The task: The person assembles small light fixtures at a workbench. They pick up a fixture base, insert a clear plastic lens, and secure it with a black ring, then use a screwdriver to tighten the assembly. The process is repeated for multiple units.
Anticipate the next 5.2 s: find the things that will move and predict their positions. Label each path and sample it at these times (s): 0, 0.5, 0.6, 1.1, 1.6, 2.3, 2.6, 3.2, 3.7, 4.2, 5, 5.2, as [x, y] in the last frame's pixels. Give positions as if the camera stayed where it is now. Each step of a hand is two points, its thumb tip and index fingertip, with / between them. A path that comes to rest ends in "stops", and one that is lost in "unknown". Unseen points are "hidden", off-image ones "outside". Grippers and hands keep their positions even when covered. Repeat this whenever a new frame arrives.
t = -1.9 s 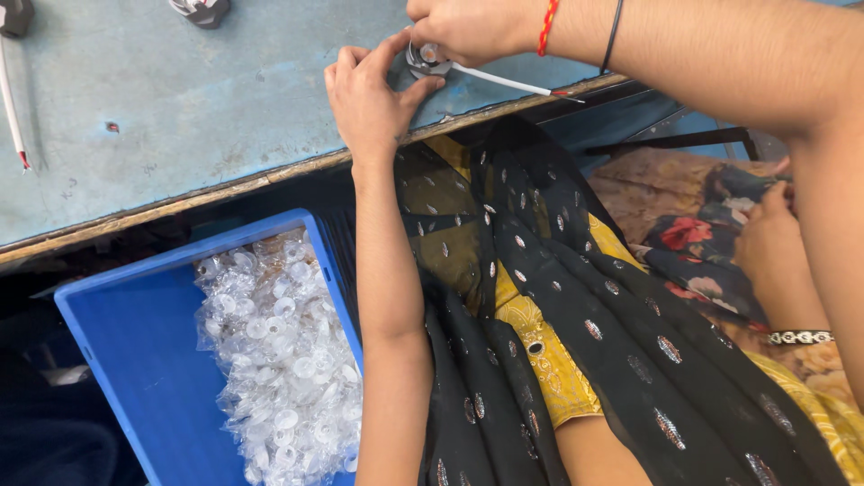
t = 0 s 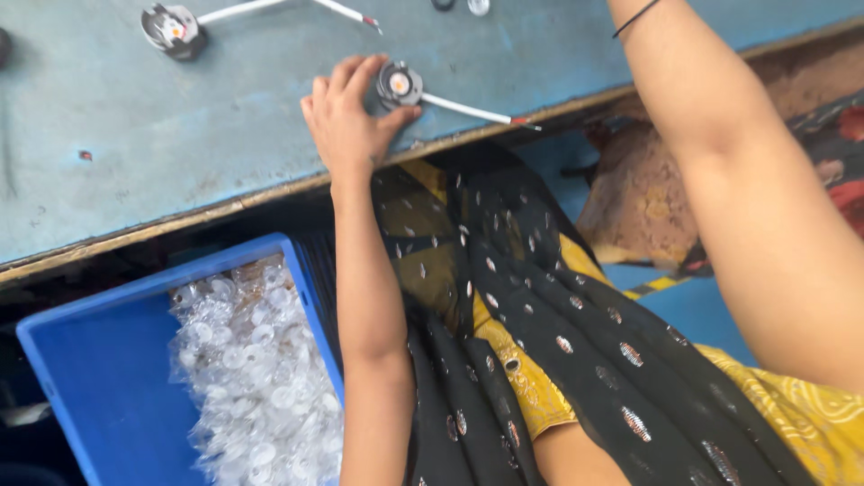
gray light fixture with white cable: [400, 85] [392, 82] [399, 75] [419, 83] [418, 76] [424, 76] [430, 77] [433, 79] [435, 67] [439, 76] [390, 56] [379, 62]
green-handled screwdriver: hidden hidden hidden [557, 6] [524, 23] [512, 20] [504, 15] [495, 16] [502, 14] [529, 23] [543, 66] [534, 80]
left hand: [413, 115]/[379, 60] [413, 104]/[387, 44] [410, 98]/[397, 34] [430, 119]/[420, 49] [410, 100]/[411, 37] [444, 109]/[425, 26] [437, 101]/[432, 28] [439, 102]/[440, 29] [441, 89]/[417, 41] [431, 107]/[440, 45] [393, 81]/[367, 52] [342, 62]/[355, 34]

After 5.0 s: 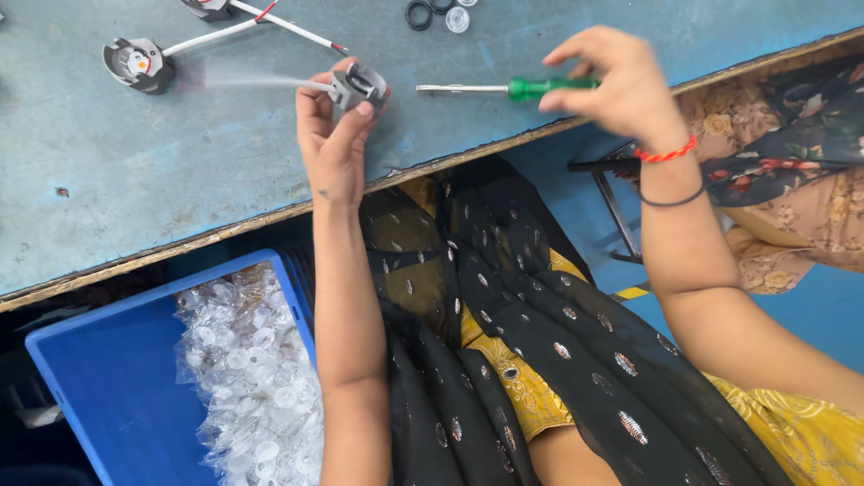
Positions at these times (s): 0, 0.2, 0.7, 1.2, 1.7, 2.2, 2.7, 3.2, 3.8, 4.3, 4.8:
gray light fixture with white cable: [358, 88] [348, 97] [313, 89] [313, 48] [305, 33] [320, 25] [377, 26] [391, 45] [258, 108] [328, 140] [343, 125]
green-handled screwdriver: [516, 89] [510, 102] [451, 88] [425, 67] [411, 93] [403, 86] [416, 92] [413, 104] [460, 117] [417, 159] [413, 144]
left hand: [362, 113]/[336, 84] [306, 100]/[320, 69] [262, 47]/[315, 56] outside/[318, 47] outside/[302, 2] outside/[313, 4] outside/[348, 10] outside/[352, 7] [190, 55]/[268, 58] [272, 70]/[348, 97] [288, 76]/[355, 86]
right hand: [546, 106]/[552, 61] [528, 118]/[505, 88] [438, 112]/[432, 85] [418, 86]/[409, 82] [393, 113]/[399, 108] [390, 108]/[400, 107] [396, 113]/[402, 116] [399, 124]/[402, 123] [436, 125]/[439, 117] [397, 153]/[384, 112] [381, 140]/[367, 103]

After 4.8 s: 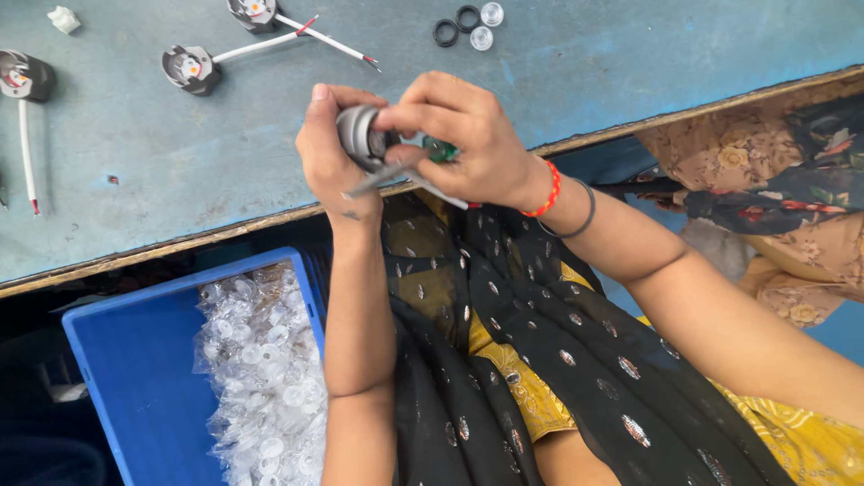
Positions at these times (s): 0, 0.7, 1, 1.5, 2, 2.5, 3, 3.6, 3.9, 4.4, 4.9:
gray light fixture with white cable: [365, 136] outside outside outside stops
gray light fixture with white cable: [252, 11] [252, 11] [252, 11] outside [372, 90] [394, 77] [417, 71] [420, 77] [416, 70] stops
green-handled screwdriver: [427, 154] outside outside outside [587, 3] stops
clear round plastic lens: [482, 38] [482, 38] [482, 38] [482, 38] [482, 38] [482, 38] [467, 30] [468, 36] [465, 29] [407, 51] [378, 81]
left hand: [310, 94]/[372, 105] [378, 80]/[366, 57] [224, 2]/outside outside [393, 108]/[361, 56] [416, 105]/[378, 48] [437, 104]/[401, 45] [442, 107]/[406, 50] [441, 101]/[404, 48] [442, 102]/[403, 45] [438, 97]/[402, 44]
right hand: [395, 155]/[383, 120] outside outside [582, 10]/outside [494, 25]/[488, 9] [504, 27]/[499, 8] [498, 33]/[505, 26] [494, 42]/[494, 22] [500, 22]/[498, 15] [450, 34]/[446, 33] [436, 76]/[420, 70]

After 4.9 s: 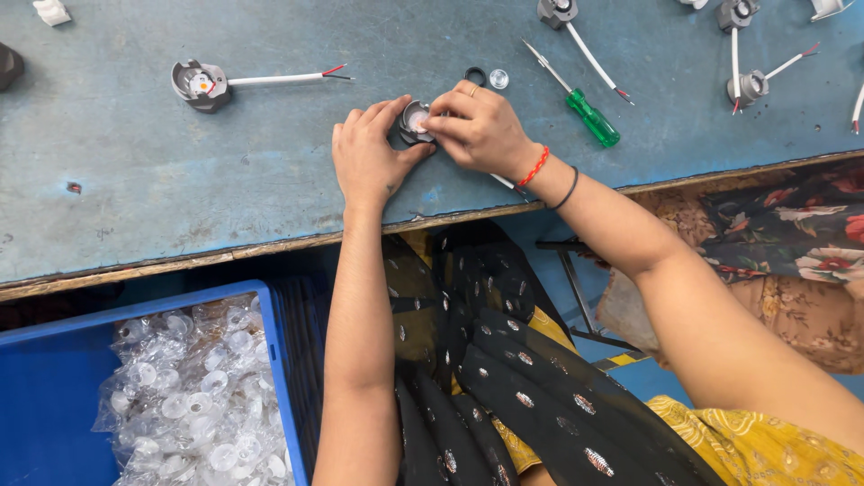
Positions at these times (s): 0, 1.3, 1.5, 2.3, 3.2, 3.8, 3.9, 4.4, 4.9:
gray light fixture with white cable: [417, 123] [418, 126] [425, 135] [427, 140] stops
clear round plastic lens: [420, 121] [433, 119] [443, 126] [435, 135] [440, 138] stops
black plastic ring: [473, 92] [473, 92] [473, 92] [442, 130] [442, 138] stops
left hand: [429, 149]/[406, 99] [429, 157]/[408, 103] [431, 167]/[418, 111] [433, 172]/[422, 117] stops
right hand: [435, 131]/[424, 123] [482, 93]/[464, 79] [473, 116]/[467, 101] [444, 149]/[447, 140] [448, 149]/[427, 134] [447, 144]/[425, 135] [446, 143]/[426, 135] [442, 147]/[427, 133] [444, 151]/[430, 130]

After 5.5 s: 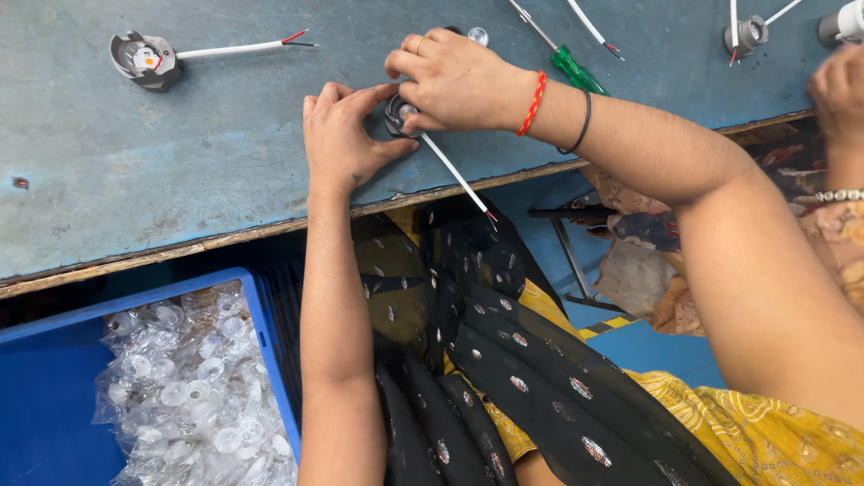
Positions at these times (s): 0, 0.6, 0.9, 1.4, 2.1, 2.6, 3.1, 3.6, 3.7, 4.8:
gray light fixture with white cable: [404, 116] [405, 117] [402, 117] [403, 119] [407, 120] [406, 120] [406, 119] [402, 118] [401, 118] [385, 114]
green-handled screwdriver: [562, 57] [562, 57] [562, 57] [562, 57] [562, 57] [562, 57] [562, 57] [562, 57] [562, 57] [542, 51]
clear round plastic lens: [408, 112] [408, 113] [406, 112] [405, 114] [408, 115] [408, 115] [407, 115] [405, 114] [404, 114] [387, 113]
black plastic ring: [408, 113] [408, 114] [404, 113] [405, 115] [408, 118] [408, 118] [407, 117] [405, 116] [404, 115] [387, 113]
left hand: [414, 149]/[393, 90] [413, 149]/[392, 90] [413, 147]/[390, 90] [412, 148]/[389, 89] [412, 150]/[391, 94] [412, 151]/[390, 95] [412, 149]/[389, 96] [411, 150]/[393, 93] [411, 150]/[393, 94] [400, 139]/[375, 89]
right hand: [413, 126]/[412, 93] [422, 119]/[406, 103] [410, 127]/[407, 91] [412, 127]/[403, 97] [418, 121]/[400, 105] [414, 121]/[406, 101] [413, 123]/[399, 105] [425, 123]/[405, 115] [425, 123]/[406, 115] [541, 53]/[553, 22]

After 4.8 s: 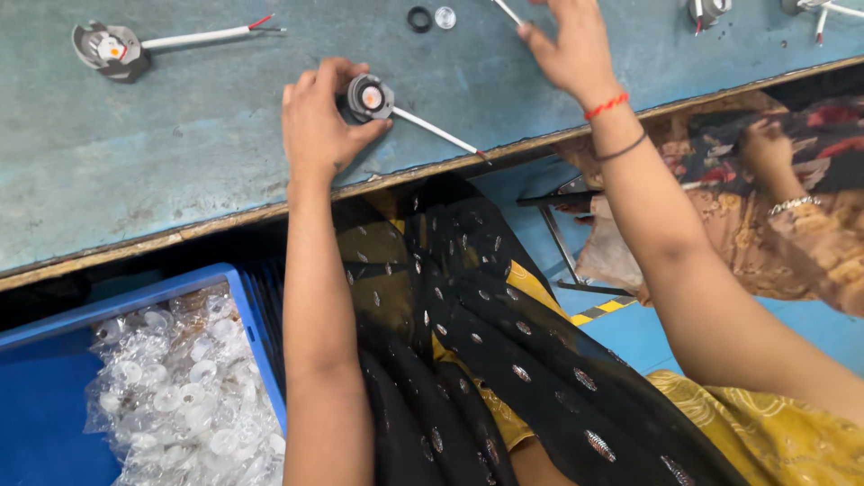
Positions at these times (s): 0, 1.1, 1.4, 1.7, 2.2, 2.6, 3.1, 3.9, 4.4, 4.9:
gray light fixture with white cable: [369, 99] [322, 19] [335, 10] outside outside outside outside outside [341, 47] [327, 42]
green-handled screwdriver: [527, 28] [436, 70] [432, 78] [439, 73] [441, 70] [440, 69] [441, 68] [432, 61] [448, 47] [440, 75]
clear round plastic lens: [371, 97] [325, 18] [343, 9] outside outside outside hidden hidden hidden [329, 41]
black plastic ring: [371, 97] [325, 18] [343, 9] outside outside outside outside [365, 31] [347, 47] [329, 41]
left hand: [386, 124]/[357, 73] [335, 65]/outside [350, 64]/outside [350, 37]/outside [356, 35]/outside [366, 33]/outside [393, 52]/outside [381, 33]/outside [372, 87]/[353, 10] [302, 52]/[307, 1]
right hand: [526, 31]/outside [419, 105]/[419, 76] [414, 106]/[411, 82] [412, 102]/[415, 78] [414, 95]/[410, 78] [413, 95]/[406, 80] [418, 94]/[403, 87] [414, 84]/[391, 85] [433, 71]/[412, 67] [429, 105]/[412, 86]

